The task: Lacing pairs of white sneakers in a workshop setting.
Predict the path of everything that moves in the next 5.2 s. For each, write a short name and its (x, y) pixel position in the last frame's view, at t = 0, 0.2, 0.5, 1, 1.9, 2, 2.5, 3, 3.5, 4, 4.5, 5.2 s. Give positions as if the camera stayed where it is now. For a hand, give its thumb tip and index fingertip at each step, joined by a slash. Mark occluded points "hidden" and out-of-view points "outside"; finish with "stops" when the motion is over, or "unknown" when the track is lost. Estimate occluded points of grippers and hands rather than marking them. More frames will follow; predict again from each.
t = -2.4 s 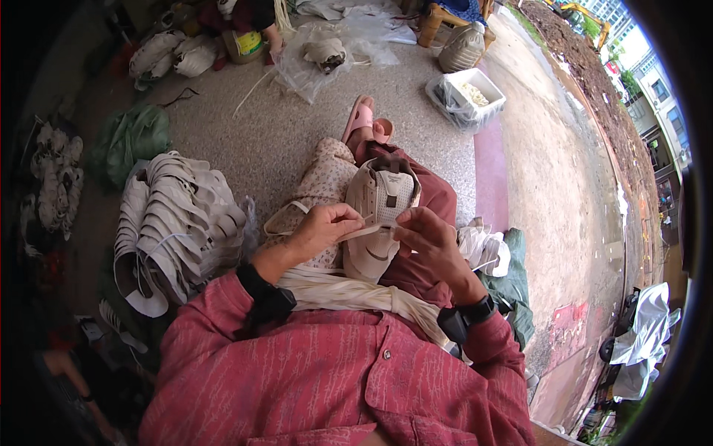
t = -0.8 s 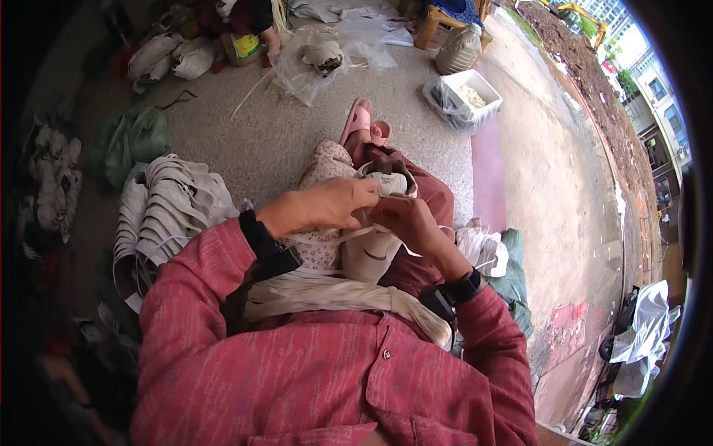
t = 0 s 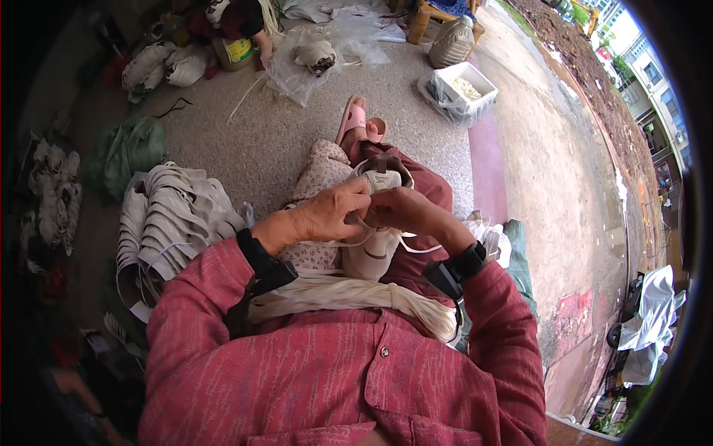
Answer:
white sneaker upper: (375, 223) (375, 226) (375, 225) (375, 226) (376, 221) (377, 220) (375, 221) (375, 221) (377, 208) (381, 208) (378, 220) (370, 224)
flat white shoelace: (367, 230) (367, 230) (368, 230) (367, 232) (398, 207) (396, 208) (387, 207) (394, 213) (401, 219) (490, 166) (416, 205) (428, 201)
left hand: (360, 231)/(358, 217) (357, 230)/(355, 217) (358, 229)/(354, 218) (362, 229)/(354, 219) (387, 215)/(385, 202) (388, 210)/(388, 197) (386, 181)/(393, 186) (389, 185)/(387, 190) (382, 283)/(398, 270) (381, 282)/(400, 271) (399, 189)/(398, 153) (369, 184)/(371, 167)
right hand: (374, 221)/(370, 215) (375, 220)/(370, 215) (373, 224)/(366, 219) (370, 222)/(369, 218) (432, 166)/(427, 170) (417, 170)/(412, 175) (392, 176)/(386, 170) (398, 172)/(391, 176) (460, 212)/(448, 210) (643, 85)/(638, 89) (457, 124)/(444, 124) (397, 163)/(387, 166)

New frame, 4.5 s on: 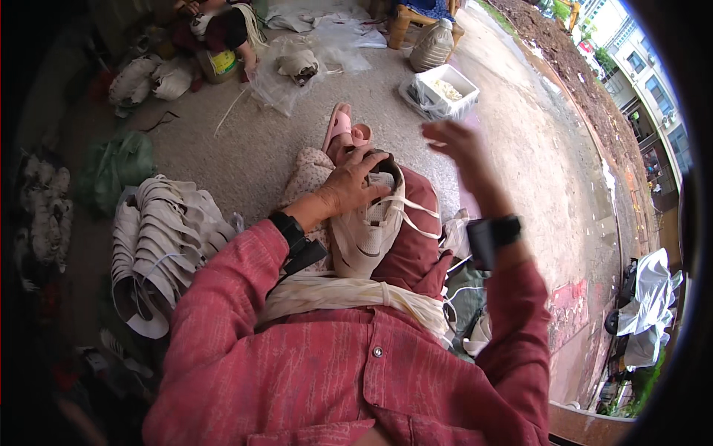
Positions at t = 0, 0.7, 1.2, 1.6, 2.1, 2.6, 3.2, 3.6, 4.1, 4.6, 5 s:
flat white shoelace: (403, 204) (415, 200) (379, 204) (378, 205) (377, 207) (377, 206) (377, 208) (377, 209) (379, 209) (388, 211) (390, 211)
left hand: (386, 190)/(384, 155) (357, 186)/(358, 170) (352, 226)/(352, 216) (357, 226)/(355, 219) (351, 219)/(356, 212) (354, 222)/(355, 219) (353, 223)/(356, 218) (358, 227)/(356, 220) (346, 215)/(358, 211) (374, 233)/(373, 227) (370, 205)/(371, 197)
right hand: (439, 124)/(427, 125) (383, 165)/(373, 168) (387, 164)/(380, 172) (384, 163)/(375, 165) (385, 162)/(377, 168) (382, 163)/(373, 167) (381, 164)/(373, 169) (381, 163)/(373, 166) (378, 155)/(376, 164) (381, 157)/(378, 166) (387, 156)/(381, 165)

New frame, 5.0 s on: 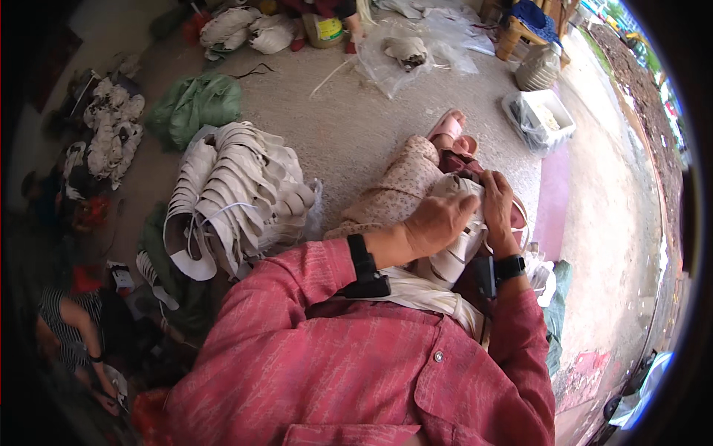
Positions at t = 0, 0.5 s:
flat white shoelace: (479, 226) (464, 225)
left hand: (463, 215)/(468, 208) (444, 235)/(449, 232)

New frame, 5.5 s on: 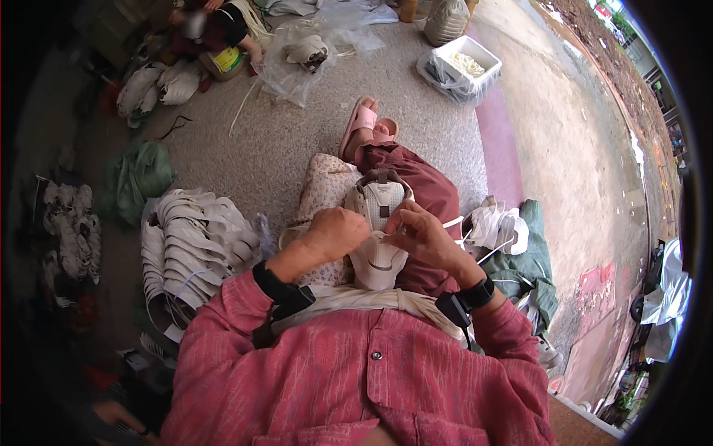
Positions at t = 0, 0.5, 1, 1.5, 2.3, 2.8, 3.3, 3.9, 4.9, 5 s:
white sneaker upper: (378, 230) (382, 227) (382, 227) (382, 227) (382, 230) (377, 215) (383, 222) (386, 227) stops
flat white shoelace: (377, 234) (381, 230) (384, 228) (387, 228) (416, 243) (438, 201) (428, 197) (389, 230) stops
left hand: (361, 231)/(350, 232) (352, 202)/(356, 222) (360, 210)/(369, 222) (366, 216)/(374, 229) (387, 238)/(382, 243) (396, 298)/(391, 295) (373, 283)/(373, 284) (292, 211)/(296, 228) (393, 211)/(393, 211) (393, 212)/(392, 212)
right hand: (391, 240)/(393, 230) (405, 225)/(404, 218) (406, 236)/(406, 225) (403, 235)/(406, 224) (445, 211)/(431, 226) (387, 240)/(393, 233) (385, 225)/(364, 220) (573, 216)/(572, 209) (418, 229)/(415, 227) (416, 230)/(414, 227)

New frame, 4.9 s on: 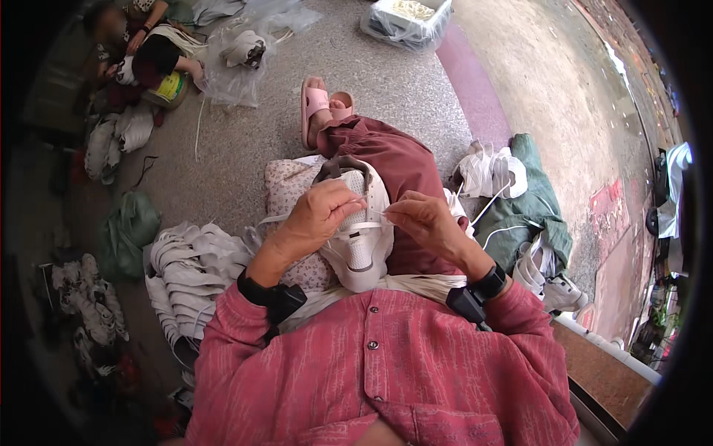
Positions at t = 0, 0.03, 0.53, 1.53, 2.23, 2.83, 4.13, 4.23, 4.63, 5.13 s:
flat white shoelace: (362, 225) (361, 226) (366, 221) (367, 223) (331, 195) (348, 217) (365, 218) stops
left hand: (357, 208)/(358, 206) (357, 208)/(358, 207) (361, 221)/(360, 207) (364, 223)/(364, 216) (182, 123)/(179, 118) (343, 243)/(333, 231) (353, 217)/(350, 214) (354, 218)/(352, 216) (356, 218)/(351, 216) (355, 228)/(349, 221)
right hand: (392, 216)/(390, 213) (391, 218)/(389, 214) (384, 225)/(384, 220) (377, 226)/(383, 204) (366, 208)/(376, 202) (365, 214)/(363, 200) (382, 215)/(387, 213) (384, 212)/(387, 214) (392, 216)/(392, 218) (395, 211)/(393, 204)

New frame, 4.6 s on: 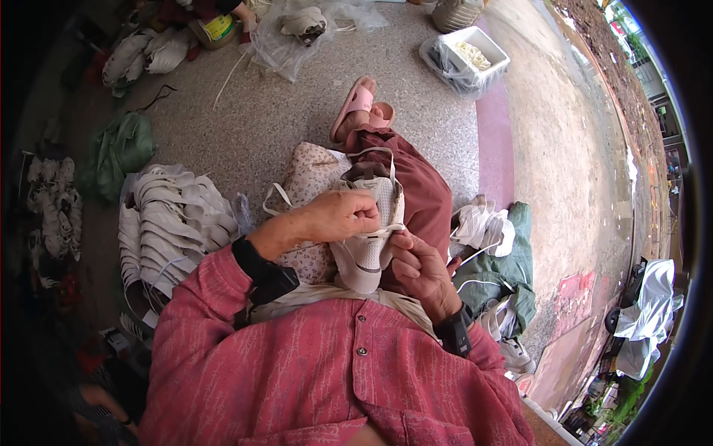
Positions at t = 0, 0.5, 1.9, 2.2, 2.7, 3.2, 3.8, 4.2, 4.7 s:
flat white shoelace: (385, 230) (383, 227) (387, 222) (386, 178) (377, 235) (405, 201) (373, 243) (368, 234) (344, 229)
left hand: (376, 226)/(369, 222) (371, 234)/(366, 226) (384, 249)/(371, 222) (378, 254)/(365, 228) (367, 238)/(365, 225) (367, 240)/(362, 229) (221, 232)/(238, 237) (98, 209)/(102, 205) (98, 203)/(108, 175)
right hand: (405, 235)/(405, 237) (412, 232)/(412, 224) (399, 134)/(402, 136) (401, 143)/(399, 147) (392, 182)/(390, 182) (494, 186)/(487, 186) (599, 278)/(598, 274) (513, 232)/(516, 227) (383, 233)/(378, 227)

